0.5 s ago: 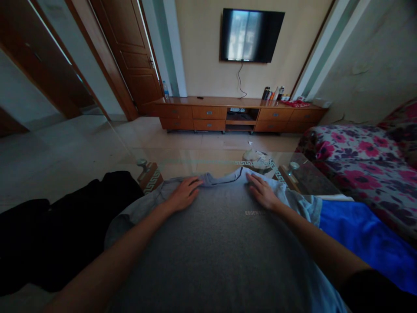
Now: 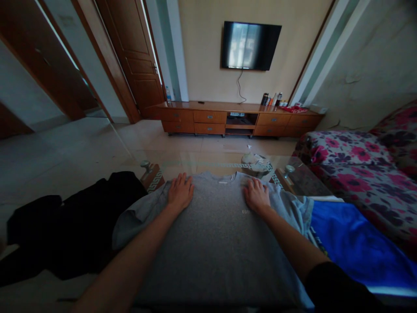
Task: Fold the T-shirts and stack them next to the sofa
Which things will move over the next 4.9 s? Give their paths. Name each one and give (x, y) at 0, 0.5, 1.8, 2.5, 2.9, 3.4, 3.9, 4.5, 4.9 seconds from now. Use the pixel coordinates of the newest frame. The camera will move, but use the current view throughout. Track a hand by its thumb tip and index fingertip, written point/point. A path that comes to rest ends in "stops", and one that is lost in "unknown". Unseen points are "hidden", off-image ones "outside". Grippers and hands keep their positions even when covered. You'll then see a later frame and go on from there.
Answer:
gray T-shirt: (218, 235) (211, 248) (224, 251) (223, 253) (222, 251) (219, 246) (218, 240) stops
left hand: (193, 186)/(193, 178) (170, 212)/(170, 199) (202, 230)/(198, 228) (148, 263)/(157, 236) (136, 254)/(142, 244) (170, 208)/(168, 200) (167, 193)/(167, 195) (175, 182)/(172, 183) (180, 185)/(175, 181)
right hand: (246, 188)/(248, 181) (240, 218)/(242, 205) (241, 246)/(239, 237) (240, 249)/(240, 241) (241, 252)/(240, 241) (241, 252)/(240, 241) (237, 246)/(236, 234) (236, 243)/(236, 231) (236, 242)/(236, 230)

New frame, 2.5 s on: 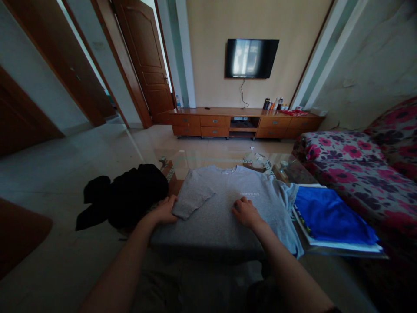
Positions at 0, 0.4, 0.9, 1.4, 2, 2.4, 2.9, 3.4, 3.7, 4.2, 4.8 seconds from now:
left hand: (172, 216)/(177, 202) (163, 213)/(167, 208) (185, 185)/(183, 181) (182, 177)/(182, 179) (187, 170)/(185, 171) (192, 172)/(187, 170) (194, 178)/(194, 174) (191, 194)/(184, 185) stops
right hand: (234, 210)/(235, 207) (235, 211)/(235, 207) (235, 211)/(235, 206) (232, 209)/(232, 203) (232, 207)/(232, 201) (232, 206)/(233, 200) (232, 209)/(233, 202) (286, 194)/(296, 195) (292, 198)/(301, 203) (305, 196)/(310, 197) (277, 193)/(277, 189)

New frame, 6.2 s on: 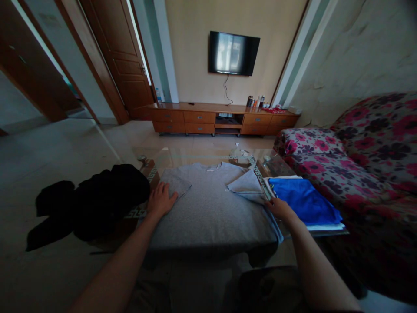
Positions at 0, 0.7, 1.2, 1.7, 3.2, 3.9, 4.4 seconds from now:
right hand: (266, 205)/(269, 207) (271, 222)/(273, 217) (273, 226)/(275, 222) (292, 236)/(283, 230) (246, 184)/(249, 176) (239, 178)/(246, 171) (238, 174)/(245, 168)

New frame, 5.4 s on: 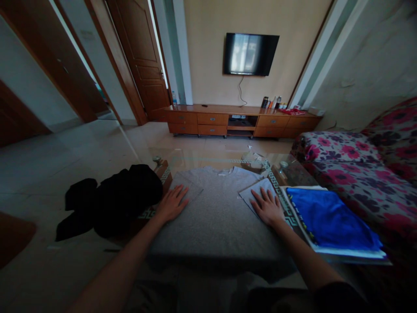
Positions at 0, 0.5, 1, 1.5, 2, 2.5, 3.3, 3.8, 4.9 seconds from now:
gray T-shirt: (220, 217) (221, 223) (221, 227) (221, 227) (221, 227) (222, 231) (228, 242) (223, 229) (222, 229)
left hand: (187, 201)/(187, 190) (174, 209)/(174, 198) (159, 213)/(162, 208) unknown
right hand: (253, 202)/(255, 192) (261, 214)/(266, 201) (284, 219)/(280, 214) (310, 294)/(317, 312) (302, 297)/(296, 280) (304, 303)/(301, 297) (310, 222)/(294, 223) (289, 244)/(283, 214) (294, 239)/(300, 237)

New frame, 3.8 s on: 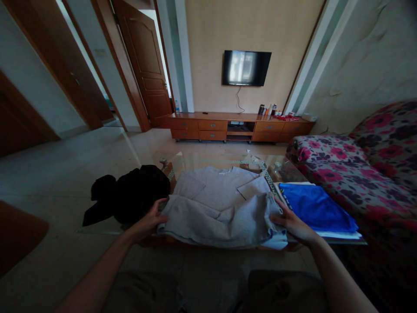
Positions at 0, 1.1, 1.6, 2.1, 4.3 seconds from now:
gray T-shirt: (223, 210) (222, 207) (222, 231) (222, 225) (223, 225)
left hand: (169, 217)/(166, 198) (169, 205)/(169, 200) (132, 215)/(131, 218) (121, 236)/(117, 241) (130, 215)/(132, 218)
right hand: (273, 217)/(271, 198) (275, 211)/(281, 211) unknown

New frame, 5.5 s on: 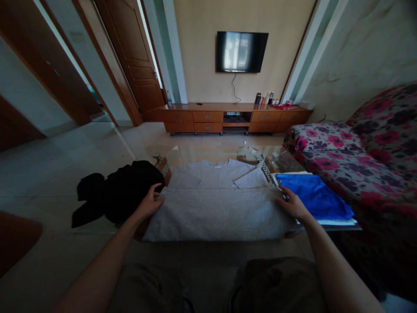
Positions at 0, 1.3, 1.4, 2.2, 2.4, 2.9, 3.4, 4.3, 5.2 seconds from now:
gray T-shirt: (219, 201) (219, 188) (218, 188) (218, 188) (218, 188) (219, 188) (218, 188) (219, 190) (218, 192)
left hand: (165, 198)/(161, 186) (181, 195)/(183, 187) (181, 195)/(182, 187) (181, 195)/(182, 187) (181, 195)/(182, 187) (181, 195)/(182, 187) (181, 195)/(182, 187) (172, 194)/(167, 186) (160, 205)/(156, 212)
right hand: (277, 199)/(278, 189) (275, 200)/(280, 202) (275, 202)/(279, 206) (276, 198)/(280, 207) (275, 198)/(278, 207) (274, 203)/(280, 211) (277, 203)/(284, 212) (276, 204)/(277, 209) (275, 198)/(280, 207)

